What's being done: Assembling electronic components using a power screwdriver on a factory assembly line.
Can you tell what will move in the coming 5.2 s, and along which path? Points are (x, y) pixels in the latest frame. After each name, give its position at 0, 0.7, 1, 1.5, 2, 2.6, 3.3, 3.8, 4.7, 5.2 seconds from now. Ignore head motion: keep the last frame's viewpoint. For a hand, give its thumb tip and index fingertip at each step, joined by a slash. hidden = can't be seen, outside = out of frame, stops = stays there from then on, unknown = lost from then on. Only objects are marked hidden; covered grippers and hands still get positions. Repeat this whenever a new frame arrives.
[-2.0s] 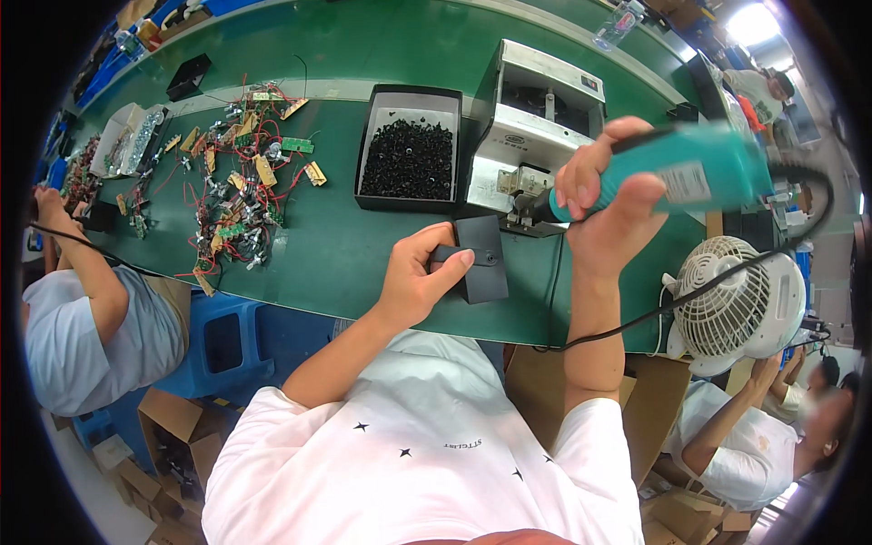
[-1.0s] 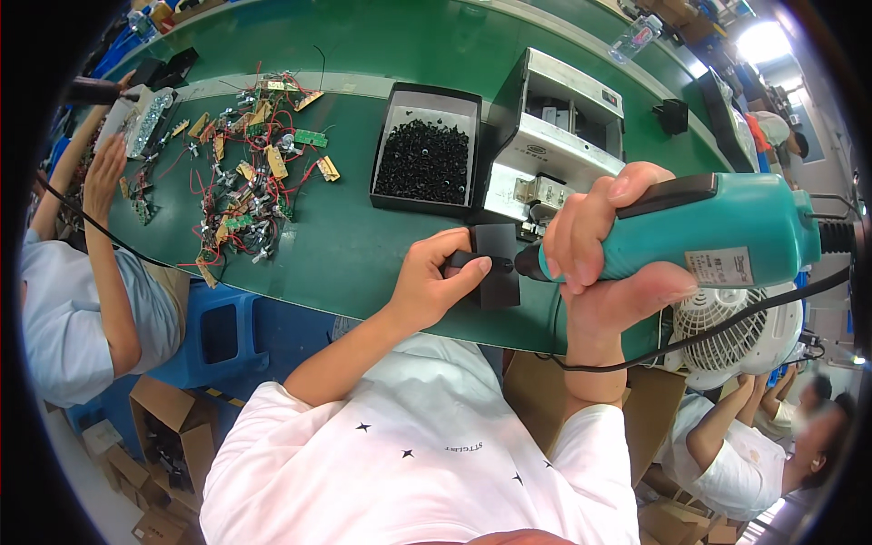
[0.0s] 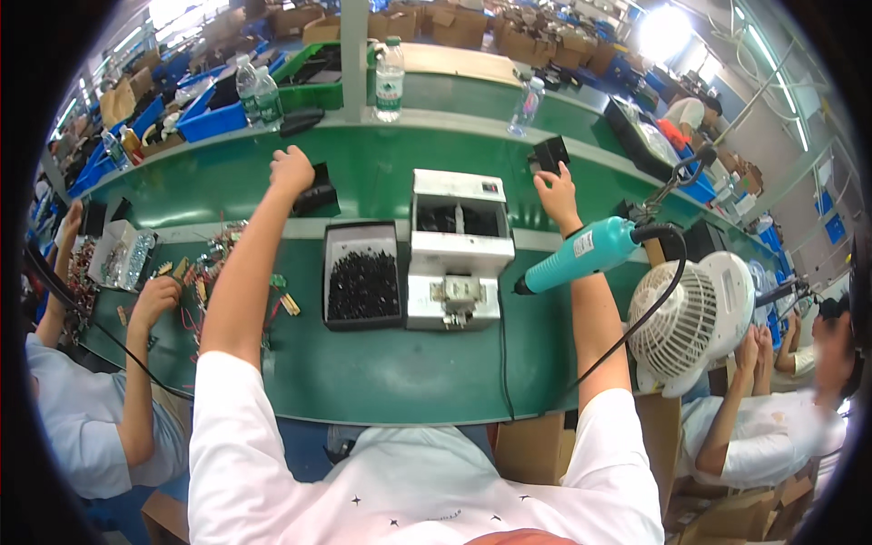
teal electric screwdriver: (578, 256) (578, 256) (578, 256) (578, 256) (578, 256) (626, 304) (593, 255) (611, 285) (603, 337) (620, 357)
black plastic housing with handle: (315, 192) (145, 212) stops
black plastic housing with handle: (549, 155) (521, 149) (515, 184) (497, 212) (437, 282) (422, 359) (428, 359) (431, 359) (422, 352) (292, 199)
left hand: (314, 162)/(309, 151) (501, 163)/(495, 172) (494, 188)/(489, 213) (470, 207)/(462, 234) (417, 280)/(405, 303) (421, 364)/(407, 374) (426, 367)/(413, 374) (427, 366)/(413, 372) (433, 378)/(404, 340) (332, 157)/(332, 146)
right hand: (540, 184)/(543, 176) (544, 185)/(567, 134) (528, 229)/(570, 164) (511, 258)/(564, 181) (588, 271)/(586, 200) (614, 320)/(588, 248) (582, 273)/(515, 201) (600, 299)/(512, 204) (587, 373)/(515, 269) (622, 378)/(588, 319)

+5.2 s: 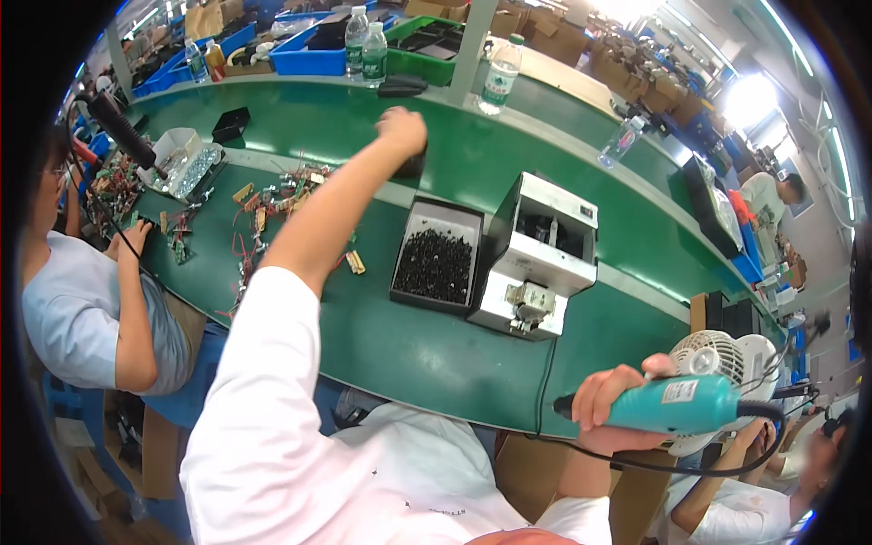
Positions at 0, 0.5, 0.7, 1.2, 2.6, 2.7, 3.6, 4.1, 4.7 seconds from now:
teal electric screwdriver: (659, 405) (659, 414) (651, 398) (601, 337) (636, 306) (636, 304) (645, 363) (646, 373) (639, 363)
black plastic housing with handle: (409, 159) (383, 141) stops
black plastic housing with handle: hidden (516, 162) (504, 126) (527, 264) (482, 359) stops
left hand: (425, 127)/(426, 117) (509, 158)/(515, 153) (485, 121)/(483, 120) (444, 260)/(477, 271) (468, 365)/(459, 367) (469, 366)/(460, 368) (485, 354)/(476, 348) (491, 376)/(493, 368) (497, 384)/(487, 344)
right hand: (668, 425)/(655, 364) (665, 427)/(658, 376) (639, 416)/(642, 359) (535, 339)/(569, 298) (638, 328)/(622, 252) (633, 326)/(618, 249) (667, 428)/(645, 273) (664, 442)/(652, 285) (654, 431)/(636, 280)

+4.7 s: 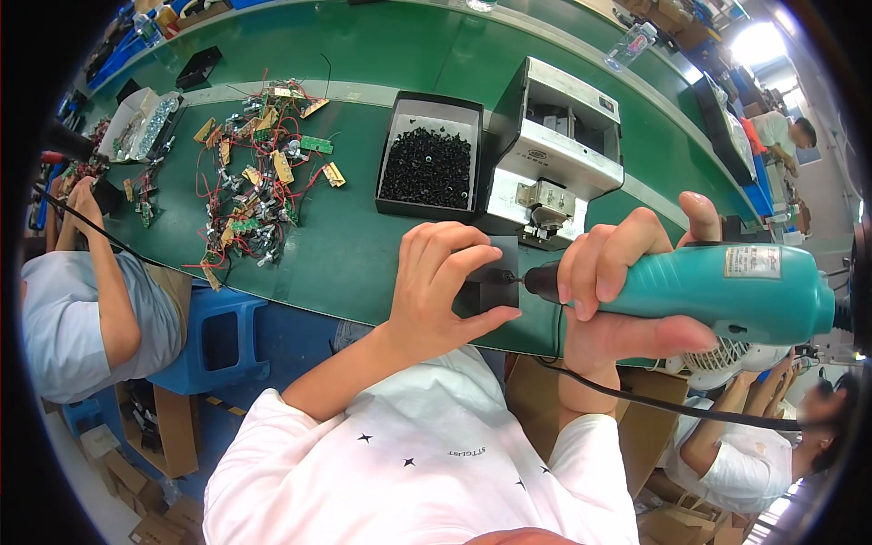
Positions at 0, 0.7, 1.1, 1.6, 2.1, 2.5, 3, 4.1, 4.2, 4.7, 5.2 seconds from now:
teal electric screwdriver: (695, 287) (666, 251) (702, 250) (740, 285) (707, 214) (689, 233) (680, 244) (696, 244) stops
black plastic housing with handle: (495, 275) (494, 278) (491, 275) (406, 45) (625, 14) stops
left hand: (512, 304)/(499, 256) (503, 305)/(497, 258) (499, 305)/(490, 248) (392, 20)/(382, 11) (663, 149)/(678, 48) (249, 245)/(175, 204) unknown
right hand: (717, 381)/(695, 180) (706, 323)/(632, 150) (698, 330)/(621, 162) (700, 264)/(719, 239) (685, 245)/(698, 215) (691, 276)/(700, 231) (692, 229)/(696, 212) (606, 163)/(605, 162) (606, 163)/(605, 162) unknown

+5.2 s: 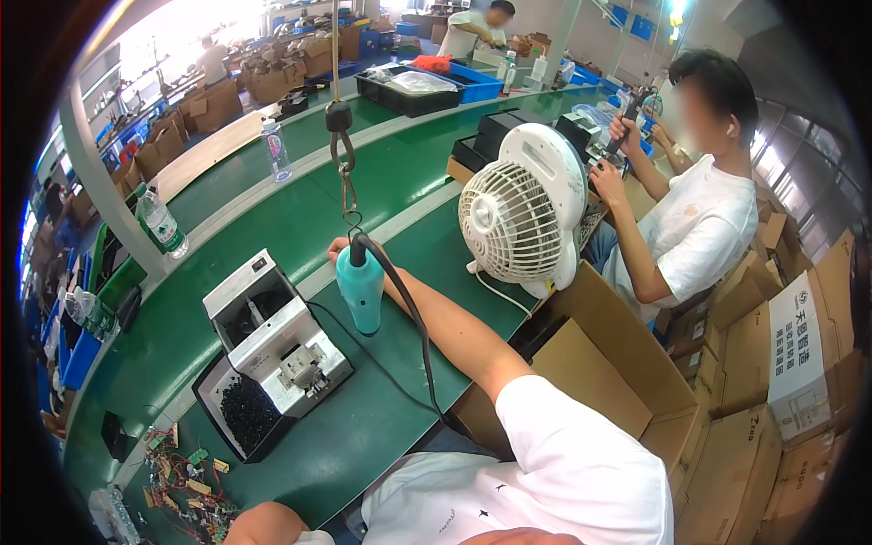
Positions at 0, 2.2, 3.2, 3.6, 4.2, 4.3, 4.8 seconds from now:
black plastic housing with handle: hidden hidden hidden (413, 163) (413, 163) (413, 163) (305, 189)

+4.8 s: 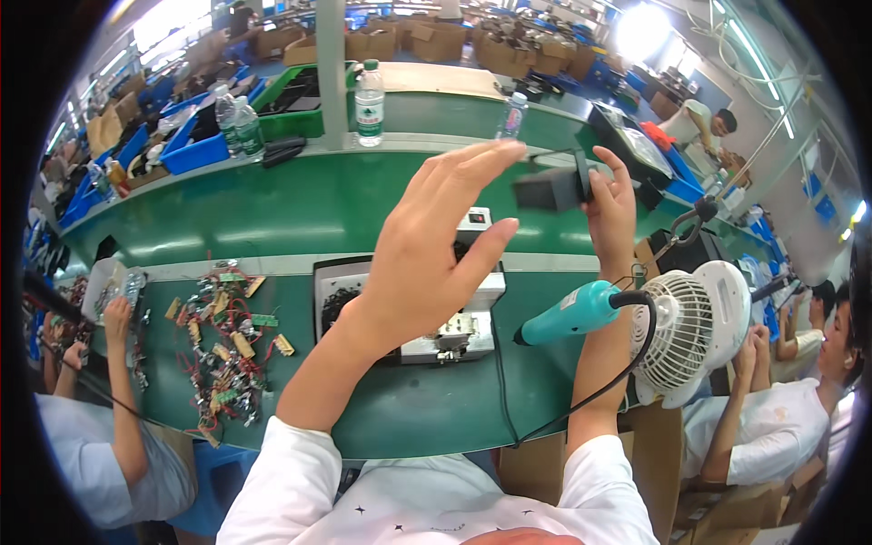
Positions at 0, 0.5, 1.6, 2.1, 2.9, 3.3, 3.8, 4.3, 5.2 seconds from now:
teal electric screwdriver: (570, 315) (570, 315) (571, 346) (536, 304) (565, 339) (535, 350) (514, 355) (565, 393) (585, 301)
black plastic housing with handle: (556, 185) (514, 212) (409, 428) (426, 397) (423, 398) (419, 399) (417, 401) (402, 400) (259, 255)
left hand: (504, 212)/(516, 175) (492, 207)/(477, 216) (398, 445)/(381, 451) (419, 403)/(410, 411) (422, 402)/(413, 410) (423, 402)/(414, 409) (422, 401)/(414, 410) (434, 410)/(398, 378) (298, 233)/(308, 207)
right hand: (592, 180)/(594, 149) (517, 271)/(532, 178) (597, 368)/(550, 297) (579, 333)/(516, 244) (644, 376)/(544, 258) (618, 395)/(510, 277) (587, 413)/(477, 307) (610, 466)/(535, 359) (553, 186)/(572, 175)

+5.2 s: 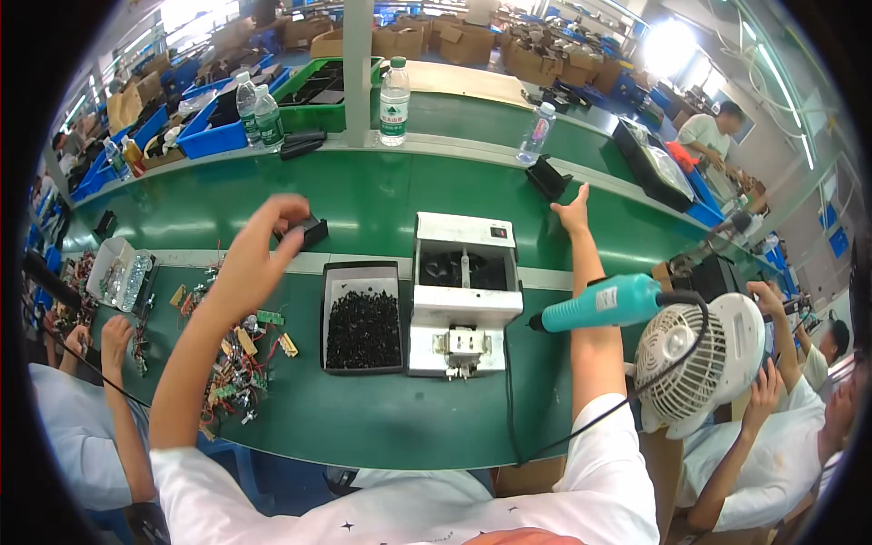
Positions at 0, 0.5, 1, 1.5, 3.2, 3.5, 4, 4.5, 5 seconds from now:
teal electric screwdriver: (597, 305) (597, 305) (597, 305) (597, 305) (564, 325) (566, 327) (580, 331) (567, 325) (561, 324)
black plastic housing with handle: (548, 177) (539, 172) (537, 251) (481, 307) (431, 408) stops
left hand: (292, 239)/(302, 213) (468, 243)/(482, 203) (513, 294)/(520, 288) (454, 345)/(469, 328) (413, 423)/(401, 431) unknown
right hand: (555, 193)/(576, 182) (544, 182)/(543, 163) (517, 291)/(538, 248) (632, 309)/(572, 249) (564, 377)/(504, 280) (571, 382)/(508, 280) (586, 390)/(493, 285) (568, 383)/(512, 276) (558, 371)/(502, 276)

